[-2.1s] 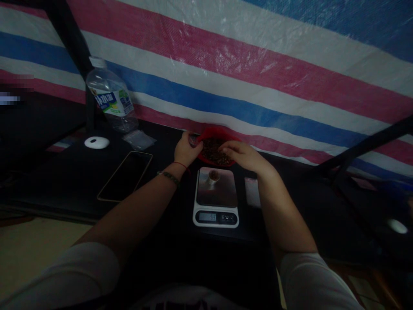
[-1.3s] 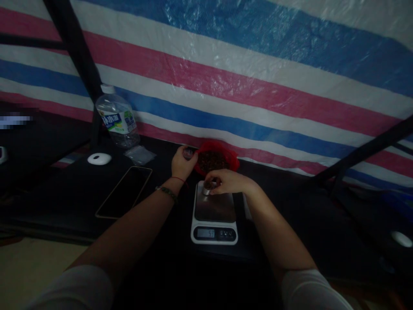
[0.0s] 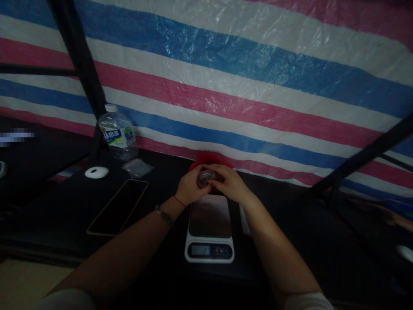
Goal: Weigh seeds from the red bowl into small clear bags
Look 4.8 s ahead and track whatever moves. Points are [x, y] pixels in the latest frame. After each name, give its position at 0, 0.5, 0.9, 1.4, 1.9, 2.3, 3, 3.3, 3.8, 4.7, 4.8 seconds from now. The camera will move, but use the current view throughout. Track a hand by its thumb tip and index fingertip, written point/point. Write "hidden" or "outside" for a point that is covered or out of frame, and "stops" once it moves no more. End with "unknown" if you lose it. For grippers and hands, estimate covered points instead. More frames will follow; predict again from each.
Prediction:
small clear plastic cup: [206, 177] [212, 176] [208, 207] stops
small clear bag with seeds: [202, 182] [192, 173] [189, 183] [193, 182] [211, 177] [212, 182] [211, 184] [211, 185] [211, 187] [212, 185] [217, 181]
left hand: [210, 184]/[209, 168] [202, 174]/[196, 160] [192, 168]/[203, 162] [195, 171]/[203, 160] [209, 182]/[209, 174] [208, 180]/[208, 176] [206, 178]/[205, 177] [207, 179]/[207, 178] [209, 181]/[209, 181] [207, 178]/[207, 178] [202, 172]/[202, 173]
right hand: [212, 182]/[202, 167] [215, 183]/[209, 171] [212, 210]/[205, 191] [204, 173]/[200, 173] [219, 175]/[218, 169] [218, 181]/[216, 180] [219, 182]/[219, 182] [218, 182]/[217, 183] [216, 184]/[215, 184] [220, 180]/[219, 182] [227, 177]/[224, 179]

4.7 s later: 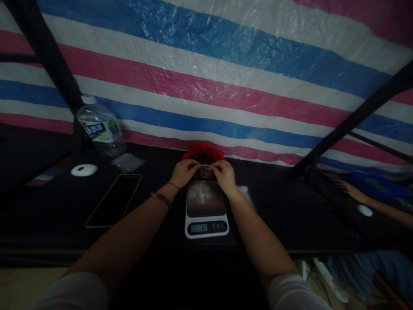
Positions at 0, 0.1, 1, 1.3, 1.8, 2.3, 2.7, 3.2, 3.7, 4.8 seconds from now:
small clear bag with seeds: [205, 171] [209, 168] [212, 164] [236, 167] [239, 171] stops
right hand: [212, 166]/[211, 168] [218, 163]/[216, 165] [217, 164]/[215, 161] [241, 162]/[243, 160] [213, 172]/[208, 172] [203, 192]/[198, 178] [212, 168]/[206, 163] [203, 176]/[204, 167] [203, 173]/[203, 165] [203, 167]/[198, 164]

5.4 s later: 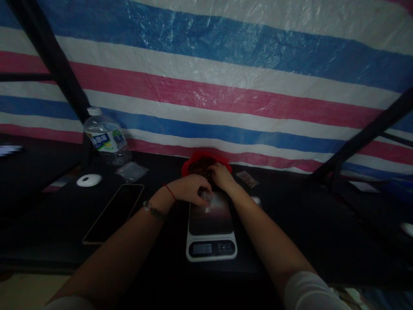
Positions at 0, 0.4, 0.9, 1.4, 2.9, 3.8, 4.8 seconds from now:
small clear plastic cup: [206, 201] [200, 170] [201, 175] [203, 175] [201, 173] stops
left hand: [208, 206]/[211, 197] [202, 174]/[203, 161] [200, 177]/[203, 172] [204, 177]/[207, 166] [202, 175]/[203, 166] [204, 176]/[206, 166] [201, 174]/[202, 165]
right hand: [213, 171]/[207, 169] [214, 171]/[210, 171] [208, 177]/[209, 176] [208, 173]/[204, 168] [210, 172]/[206, 169] [208, 167]/[201, 162] [208, 179]/[203, 175]

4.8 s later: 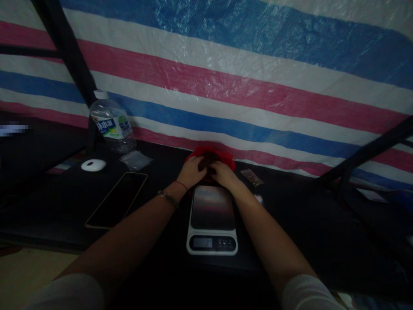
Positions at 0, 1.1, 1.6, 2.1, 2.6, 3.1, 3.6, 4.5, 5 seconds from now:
right hand: [212, 174]/[207, 169] [221, 161]/[210, 157] [213, 179]/[213, 171] [214, 173]/[212, 169] [212, 174]/[208, 171] [215, 163]/[211, 161] [211, 165]/[205, 160] [213, 163]/[208, 161] [218, 161]/[210, 158]

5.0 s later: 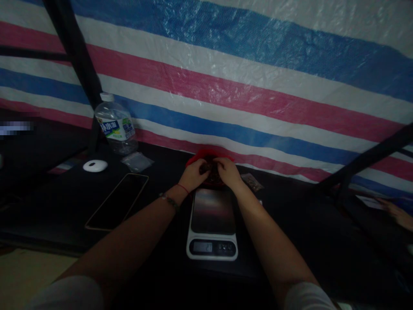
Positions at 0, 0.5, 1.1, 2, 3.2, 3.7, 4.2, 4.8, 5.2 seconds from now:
right hand: [219, 164]/[212, 161] [214, 176]/[210, 175] [216, 166]/[213, 163] [217, 165]/[209, 163] [217, 172]/[214, 173] [215, 167]/[209, 164] [215, 168]/[210, 166] [216, 170]/[212, 167] [216, 175]/[213, 174]

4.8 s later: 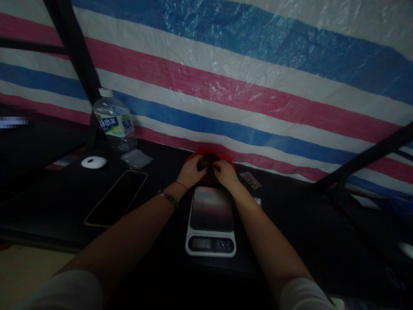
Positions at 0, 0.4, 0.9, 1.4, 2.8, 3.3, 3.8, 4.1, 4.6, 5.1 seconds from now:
small clear plastic cup: [203, 164] [202, 165] [204, 166] [206, 169] [206, 170] [206, 171] [212, 177] [220, 188] [223, 202] [223, 202]
small empty clear bag: hidden hidden hidden hidden hidden hidden [253, 212] [253, 212] [253, 209] [226, 173]
left hand: [205, 169]/[206, 158] [205, 169]/[206, 159] [206, 170]/[208, 159] [208, 175]/[211, 162] [209, 175]/[212, 163] [208, 175]/[212, 161] [212, 185]/[220, 168] [220, 199]/[234, 178] [220, 189]/[227, 179] [214, 172]/[217, 164]
right hand: [215, 168]/[211, 165] [215, 173]/[212, 172] [216, 169]/[213, 167] [213, 166]/[208, 165] [211, 167]/[206, 166] [210, 168]/[205, 169] [247, 145]/[239, 141] [263, 175]/[258, 173] [248, 218]/[249, 218] [237, 170]/[233, 171]

